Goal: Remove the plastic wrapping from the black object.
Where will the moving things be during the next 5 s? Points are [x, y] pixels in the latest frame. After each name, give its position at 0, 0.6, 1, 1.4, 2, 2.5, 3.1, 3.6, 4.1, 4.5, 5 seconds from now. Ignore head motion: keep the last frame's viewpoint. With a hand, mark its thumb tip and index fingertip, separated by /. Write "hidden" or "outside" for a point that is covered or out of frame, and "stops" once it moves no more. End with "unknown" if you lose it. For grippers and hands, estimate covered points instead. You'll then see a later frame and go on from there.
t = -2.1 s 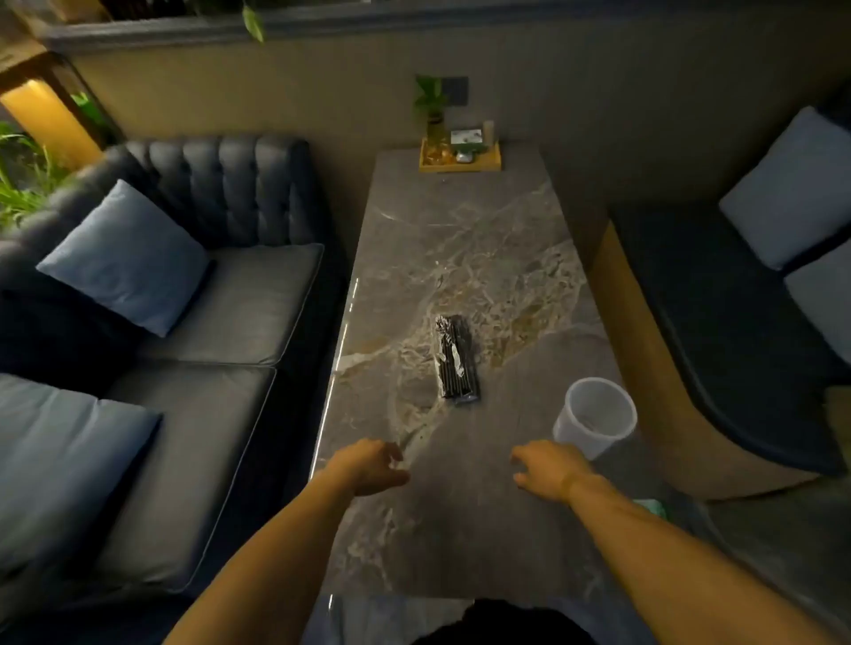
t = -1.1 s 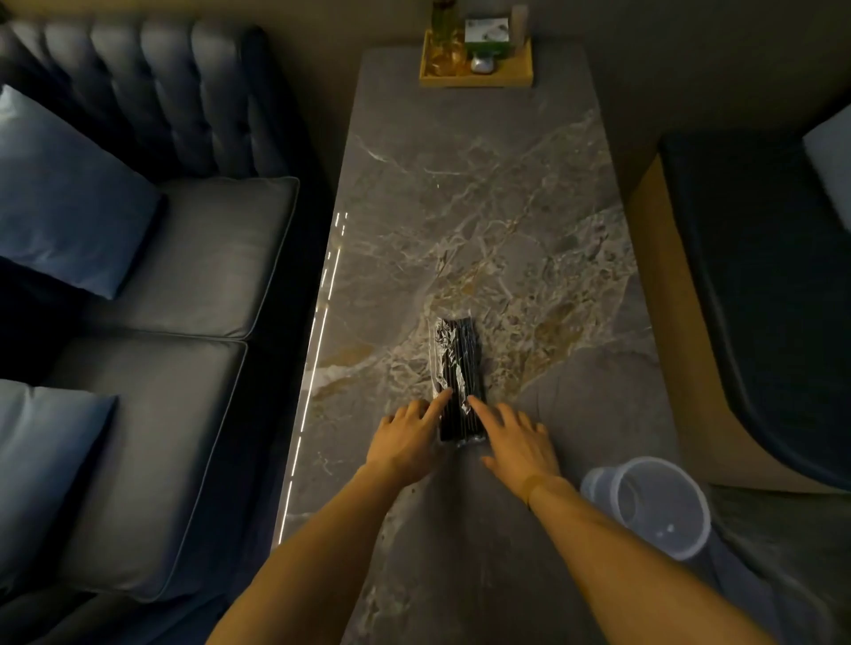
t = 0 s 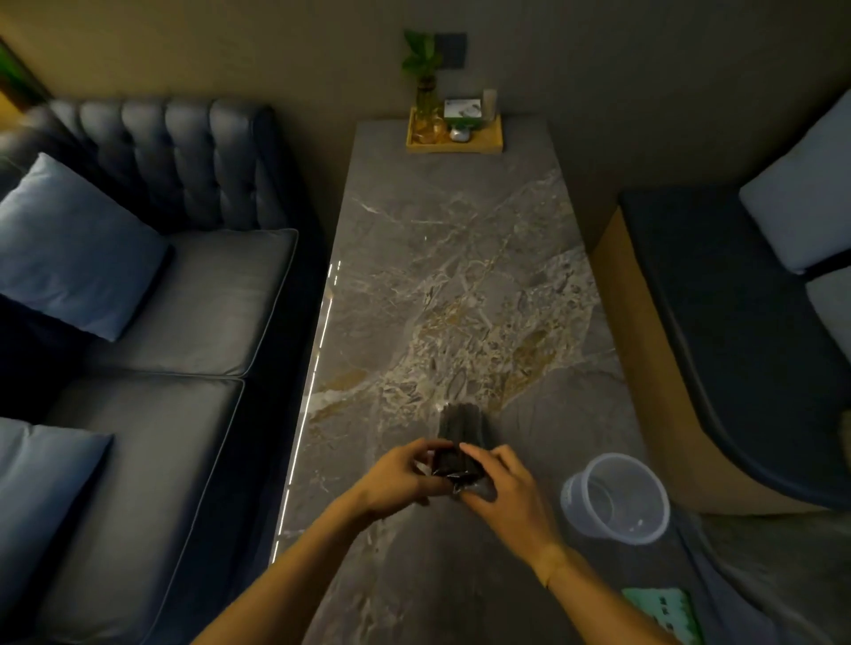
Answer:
bundle of black straws: [460, 450] [480, 563] [482, 622] [483, 629] [489, 623] [491, 621] [481, 613] [443, 599] [395, 559] [382, 502] [389, 477]
clear plastic wrapping: [460, 450] [483, 563] [482, 614] [483, 618] [493, 611] [492, 602] [487, 605] [456, 589] [425, 536] [403, 506] [412, 492]
left hand: [453, 481]/[457, 445] [472, 513]/[472, 522] [473, 568]/[461, 519] [481, 594]/[478, 538] [470, 486]/[476, 502] [466, 513]/[468, 509] [459, 515]/[459, 511] [433, 525]/[428, 510] [361, 488]/[359, 493] [350, 481]/[349, 473] [368, 435]/[354, 416]
right hand: [456, 491]/[461, 446] [471, 506]/[467, 487] [479, 566]/[473, 534] [488, 622]/[473, 551] [471, 559]/[466, 552] [482, 532]/[468, 545] [451, 542]/[480, 504] [449, 527]/[443, 489] [467, 513]/[463, 510] [450, 520]/[449, 503] [408, 461]/[416, 465]

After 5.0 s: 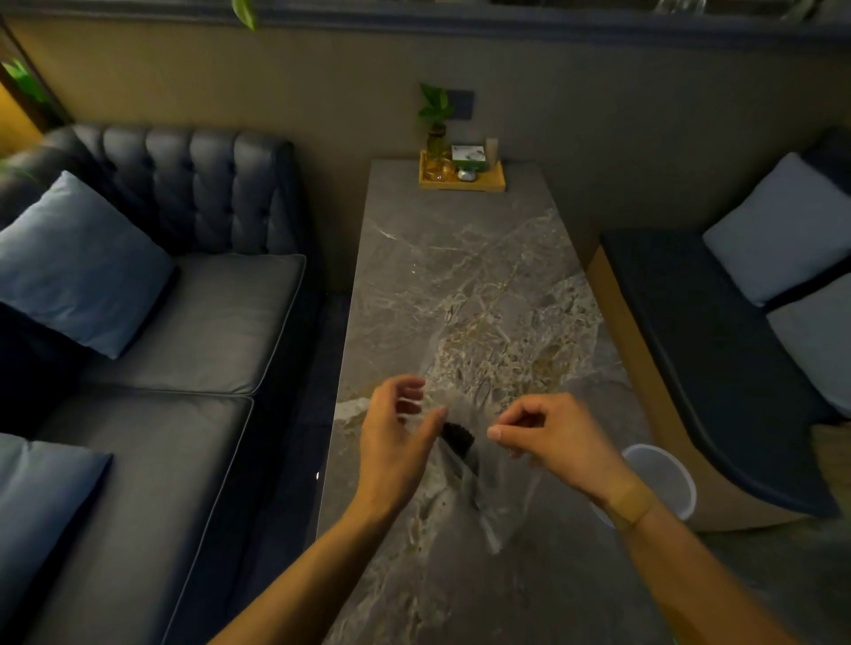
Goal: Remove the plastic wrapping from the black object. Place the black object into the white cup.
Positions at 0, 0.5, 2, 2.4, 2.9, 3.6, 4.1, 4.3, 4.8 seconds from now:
bundle of black straws: [461, 455] [476, 483] [472, 459] [481, 447] [510, 438] [548, 442] [576, 443] [590, 444] [631, 457]
clear plastic wrapping: [484, 468] [480, 490] [474, 455] [475, 443] [542, 428] [596, 444] [621, 438] [632, 435] [658, 412]
left hand: [450, 411]/[438, 394] [475, 439]/[481, 442] [464, 492]/[454, 467] [404, 482]/[404, 487] [434, 428]/[437, 427] [533, 403]/[531, 396] [597, 384]/[619, 381] [620, 371]/[643, 367] [707, 346]/[735, 341]
right hand: [490, 433]/[497, 436] [474, 459]/[482, 452] [474, 402]/[477, 399] [539, 380]/[542, 383] [679, 408]/[671, 407] [726, 454]/[720, 450] [729, 464]/[725, 460] stops

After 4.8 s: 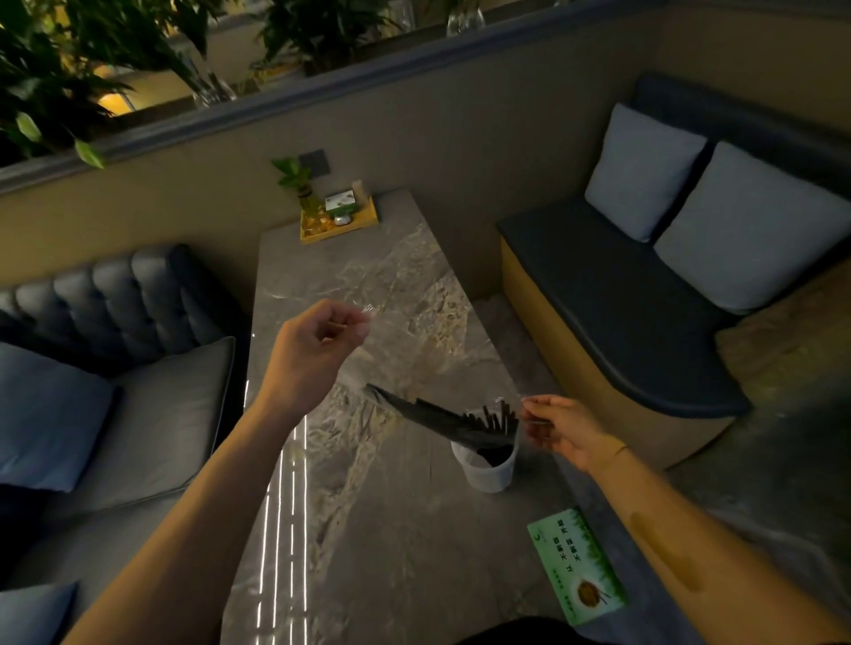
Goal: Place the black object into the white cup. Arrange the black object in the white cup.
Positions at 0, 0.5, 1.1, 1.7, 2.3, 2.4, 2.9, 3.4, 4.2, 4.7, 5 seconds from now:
bundle of black straws: [455, 426] [483, 436] [483, 436] [483, 436] [483, 436] [483, 436] [483, 436] [483, 436] [498, 431] [492, 434] [492, 437]
clear plastic wrapping: [432, 382] [433, 347] [350, 338] [288, 517] [326, 634] [326, 635] [341, 617] stops
left hand: [370, 326]/[372, 317] [394, 267]/[396, 257] [246, 251]/[242, 240] [194, 508]/[195, 510] [241, 618]/[240, 618] [241, 619]/[236, 609] [279, 575]/[275, 559] [418, 466]/[403, 423] [517, 428]/[507, 402] [503, 419]/[500, 415] [506, 414]/[503, 415]
right hand: [524, 408]/[520, 405] [518, 402]/[515, 402] [476, 366]/[475, 374] [377, 465]/[381, 453] [420, 568]/[423, 546] [422, 569]/[427, 542] [447, 554]/[458, 532] [522, 473]/[543, 429] unknown

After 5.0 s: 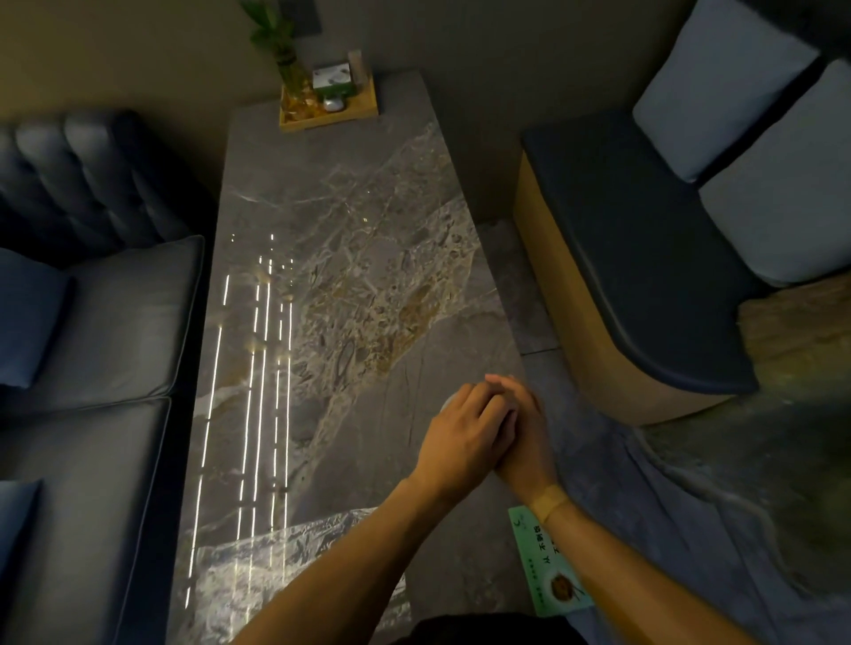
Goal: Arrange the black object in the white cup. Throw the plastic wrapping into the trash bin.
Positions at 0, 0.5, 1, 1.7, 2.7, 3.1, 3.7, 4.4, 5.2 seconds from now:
bundle of black straws: [489, 426] [487, 427] [475, 424] [457, 422] [457, 422] [457, 422] [457, 422] [457, 422] hidden
clear plastic wrapping: [298, 577] [298, 577] [298, 577] [298, 577] [298, 577] [298, 624] outside outside outside
left hand: [512, 410]/[507, 408] [488, 404]/[481, 404] [461, 391]/[462, 393] [383, 432]/[387, 418] [233, 580]/[235, 535] [238, 578]/[244, 571] outside outside outside

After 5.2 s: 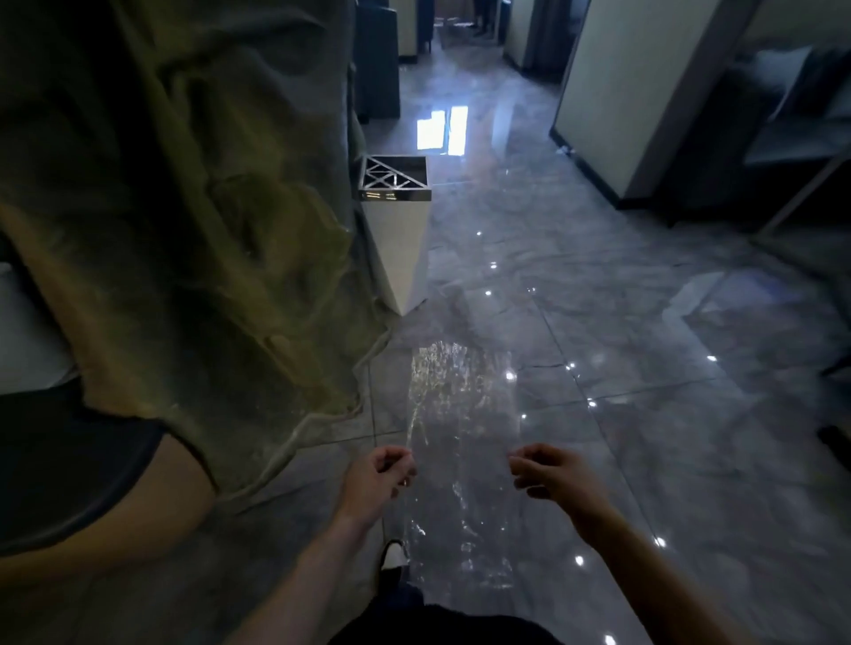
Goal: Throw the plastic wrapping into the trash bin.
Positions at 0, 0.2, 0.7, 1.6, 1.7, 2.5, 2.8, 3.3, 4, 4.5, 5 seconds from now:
clear plastic wrapping: [460, 463] [439, 416] [446, 346] [523, 233] [523, 226] [500, 158] [502, 150] [505, 118] [456, 131] [437, 148] [420, 144]
left hand: [407, 456]/[410, 454] [391, 410]/[393, 407] [406, 334]/[406, 331] [493, 226]/[495, 225] [494, 218]/[496, 219] [478, 143]/[478, 143] [479, 133]/[480, 134] [484, 116]/[485, 116] [446, 141]/[446, 140] [436, 156]/[437, 154] [430, 163]/[431, 155]
right hand: [509, 458]/[508, 459] [484, 409]/[485, 411] [487, 336]/[487, 338] [558, 222]/[557, 223] [559, 214]/[558, 215] [528, 145]/[529, 147] [527, 135]/[527, 138] [526, 104]/[525, 108] [461, 112]/[461, 113] [431, 129]/[430, 129] [430, 123]/[413, 121]

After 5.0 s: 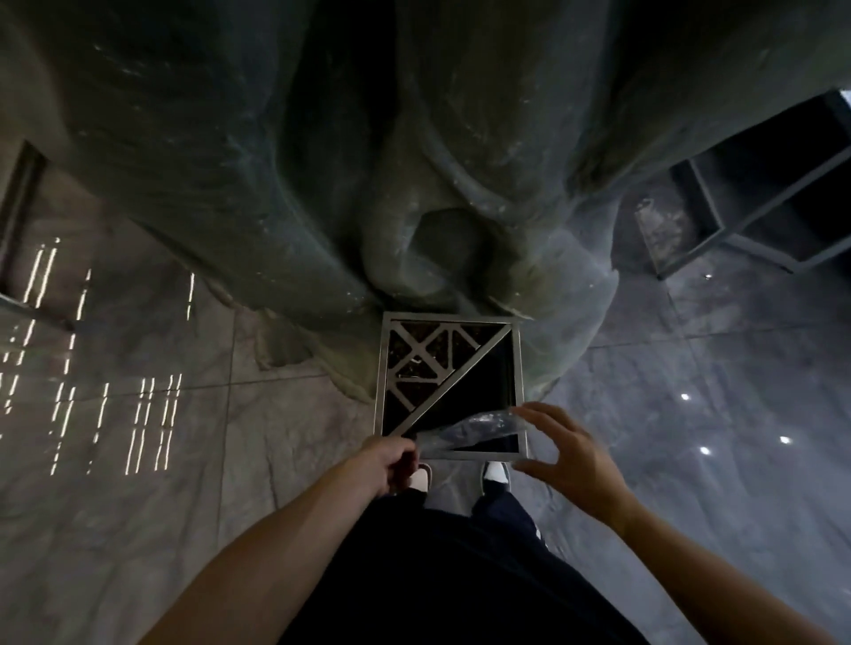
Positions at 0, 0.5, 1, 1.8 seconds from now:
left hand: [415, 456]/[418, 459] [420, 434]/[428, 432] [440, 426]/[441, 421] [422, 453]/[425, 443]
right hand: [516, 461]/[512, 410] [518, 410]/[510, 403] [507, 409]/[508, 409] [504, 448]/[496, 442]

